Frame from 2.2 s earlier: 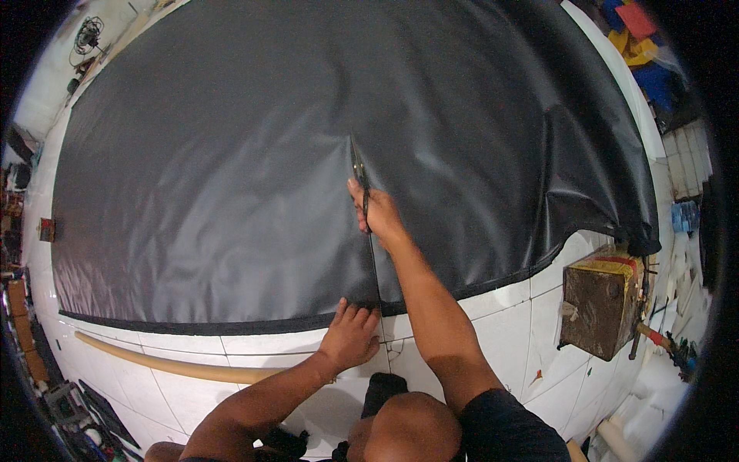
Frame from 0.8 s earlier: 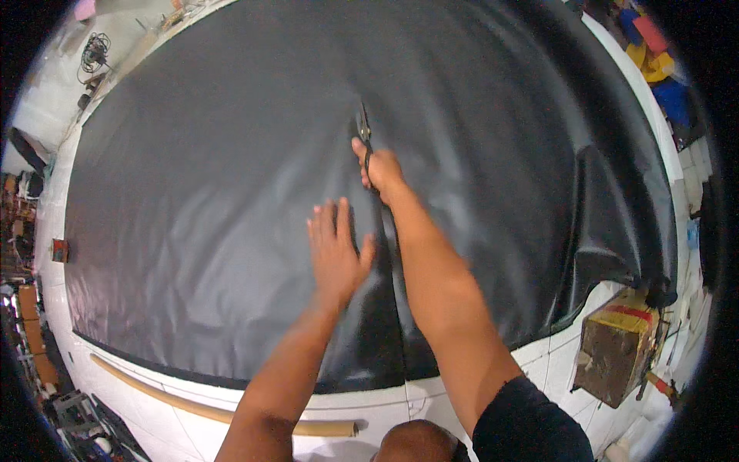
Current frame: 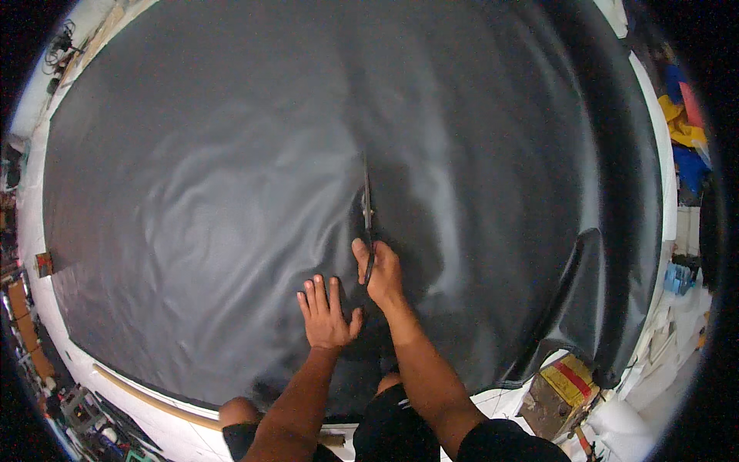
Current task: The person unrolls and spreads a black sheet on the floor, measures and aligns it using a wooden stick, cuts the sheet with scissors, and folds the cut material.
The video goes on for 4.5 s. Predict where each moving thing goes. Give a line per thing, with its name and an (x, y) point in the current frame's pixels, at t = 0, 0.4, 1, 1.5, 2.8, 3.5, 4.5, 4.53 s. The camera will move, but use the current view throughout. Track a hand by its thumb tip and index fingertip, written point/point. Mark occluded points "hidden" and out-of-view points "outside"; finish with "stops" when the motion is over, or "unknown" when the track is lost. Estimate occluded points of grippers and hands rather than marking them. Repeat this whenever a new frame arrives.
black-handled scissors: (368, 219) (362, 135) (352, 71) (359, 83) outside (455, 162) (494, 287) (496, 296)
left hand: (356, 310)/(332, 280) (357, 314)/(332, 285) (339, 262)/(314, 243) (318, 79)/(298, 60) (320, 102)/(300, 86) (333, 92)/(310, 75) (228, 389)/(216, 379) (226, 404)/(217, 398)
right hand: (357, 242)/(363, 262) (347, 146)/(357, 172) (338, 83)/(353, 110) (345, 85)/(353, 111) outside (441, 145)/(456, 146) (473, 306)/(486, 294) (475, 330)/(488, 319)

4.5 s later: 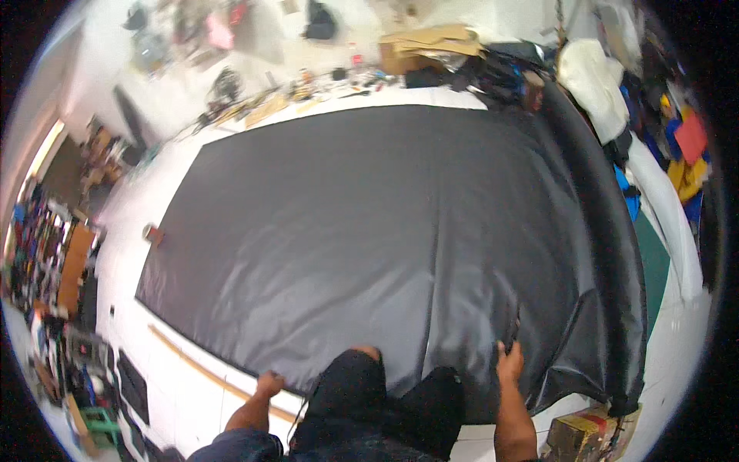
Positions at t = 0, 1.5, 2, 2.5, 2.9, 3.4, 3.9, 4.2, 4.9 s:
black-handled scissors: (514, 327) outside outside outside outside hidden hidden hidden hidden
black vinyl sheet with roll: (473, 243) (558, 249) (585, 162) (520, 94) (499, 103) (348, 113) (208, 162) (136, 159) (97, 153)
left hand: (285, 383)/(276, 380) (329, 408)/(326, 397) (495, 431)/(476, 400) (569, 433)/(584, 351) outside (122, 436)/(131, 444) (83, 368)/(82, 369) (84, 334)/(84, 338) (99, 216)/(102, 218)
right hand: (500, 354)/(511, 351) (576, 370)/(565, 378) (586, 421)/(582, 422) (544, 296)/(562, 285) (546, 233)/(558, 245) (479, 275)/(518, 291) (188, 239)/(196, 243) (140, 228)/(146, 231) (104, 218)/(106, 223)

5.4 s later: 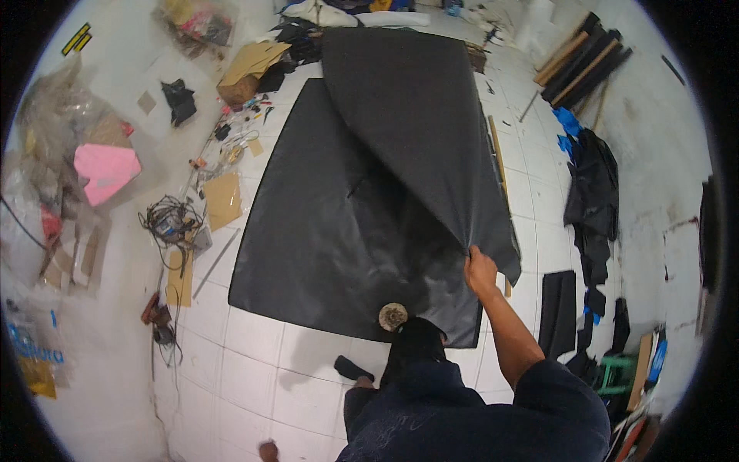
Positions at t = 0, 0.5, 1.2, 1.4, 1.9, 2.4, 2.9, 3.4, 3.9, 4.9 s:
black vinyl sheet with roll: (416, 127) (403, 190) (416, 249) (410, 237) (371, 251) (352, 251) (361, 249) (364, 230) (366, 233) (395, 257)
rusty red tin can: (394, 316) (394, 316) (394, 316) (394, 316) (394, 316) (394, 316) (394, 316) (391, 319) (391, 318) (368, 357)
left hand: (268, 427)/(266, 431) (306, 355)/(305, 351) (346, 289)/(351, 276) (338, 275)/(342, 269) (283, 314)/(283, 310) (263, 319)/(261, 313) (273, 297)/(268, 299) (304, 297)/(303, 297) (321, 297)/(326, 302) (310, 306)/(311, 310)
right hand: (469, 254)/(473, 250) (452, 382)/(455, 375) (496, 353)/(502, 349) (485, 341)/(491, 338) (459, 331)/(462, 326) (467, 338)/(471, 332) (465, 323)/(468, 314) (407, 324)/(416, 318) (394, 313)/(404, 307) (369, 354)/(376, 347)

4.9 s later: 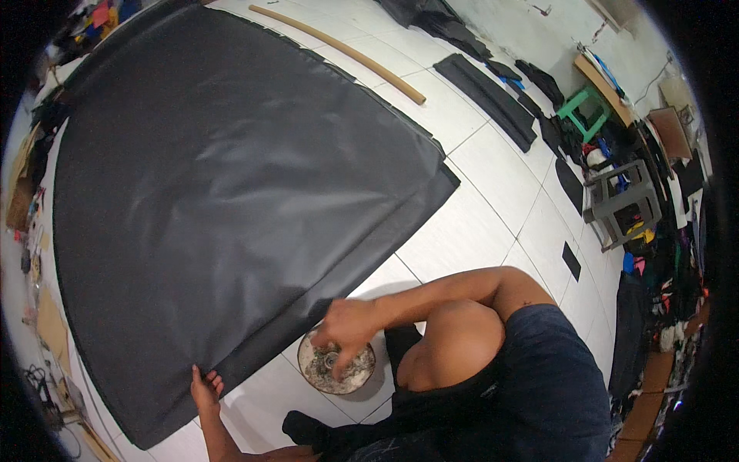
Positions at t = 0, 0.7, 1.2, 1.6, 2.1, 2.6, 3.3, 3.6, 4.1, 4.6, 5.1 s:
black vinyl sheet with roll: (237, 191) (267, 176) (271, 176) (264, 182) (246, 200) (246, 262) (174, 293) (163, 184) stops
rusty red tin can: (336, 360) (335, 361) (335, 361) (335, 361) (335, 361) (335, 361) (335, 361) (335, 361) (332, 363) (303, 317) (293, 257)
left hand: (193, 366)/(206, 368) (180, 384)/(188, 386) (193, 396)/(198, 394) (196, 401)/(202, 403) (198, 409)/(204, 410) (198, 404)/(202, 408) (187, 417)/(189, 425) (200, 393)/(187, 393) (240, 383)/(225, 372) (240, 386)/(223, 378) (242, 396)/(224, 384)
right hand: (329, 354)/(328, 331) (439, 154)/(440, 168) (443, 186)/(447, 197) (443, 190)/(447, 202) (447, 191)/(451, 180) (378, 245)/(373, 229) (364, 278)/(354, 260) (368, 277)/(360, 257) (362, 370)/(349, 352) (318, 321)/(320, 300) (298, 279)/(305, 260)

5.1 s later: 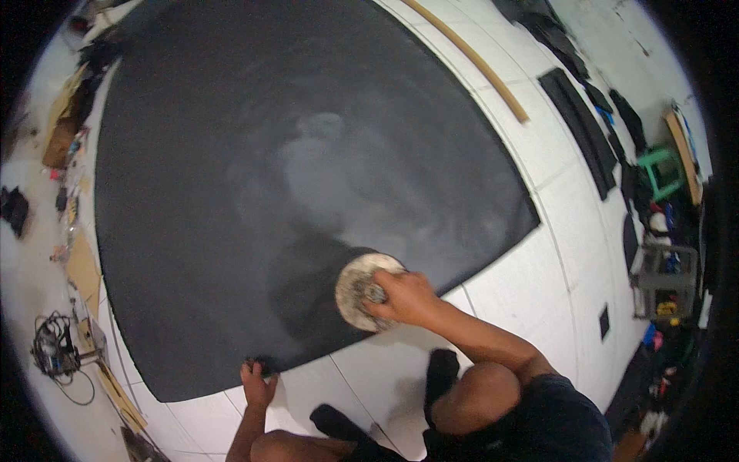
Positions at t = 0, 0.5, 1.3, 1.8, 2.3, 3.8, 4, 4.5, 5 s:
black vinyl sheet with roll: (294, 179) (294, 179) (294, 179) (294, 179) (294, 179) (294, 179) (246, 7) (237, 13) outside
left hand: (275, 380)/(260, 367) (397, 417)/(379, 390) (590, 158)/(549, 187) outside outside outside outside/(343, 6) (329, 2)/(341, 7) outside
right hand: (368, 309)/(378, 289) (532, 382)/(534, 367) (677, 238)/(672, 244) (649, 147)/(650, 154) (580, 19)/(582, 23) outside outside outside outside

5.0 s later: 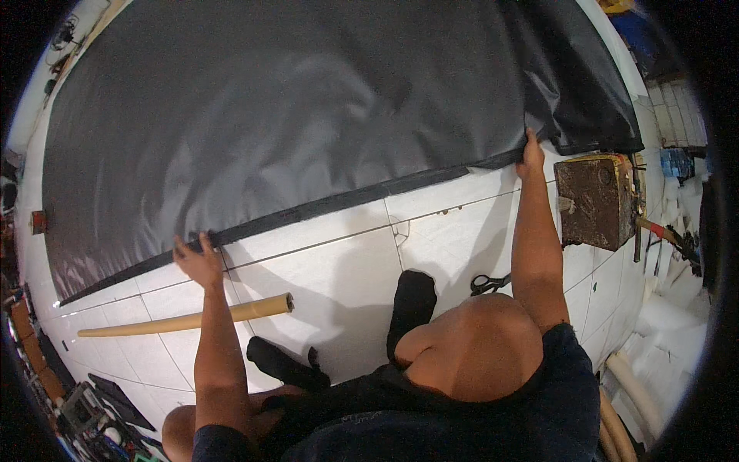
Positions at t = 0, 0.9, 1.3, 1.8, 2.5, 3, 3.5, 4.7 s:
black vinyl sheet with roll: (318, 104) (272, 88) (188, 108) stops
long brown cardboard tube: (179, 322) (179, 322) (179, 322) (172, 324) (175, 216) (229, 72) (414, 42) (205, 319)
left hand: (200, 239)/(173, 246) (280, 228)/(253, 207) (252, 229)/(234, 215) (185, 314)/(179, 336) (190, 234)/(166, 239) (200, 231)/(174, 230) (204, 235)/(178, 235) (169, 288)/(154, 300)
right hand: (522, 125)/(513, 132) (467, 149)/(495, 145) (432, 144)/(444, 128) (337, 200)/(334, 172) (311, 211)/(297, 187) (364, 147)/(366, 121) (439, 133)/(450, 124) (345, 132)/(355, 106)

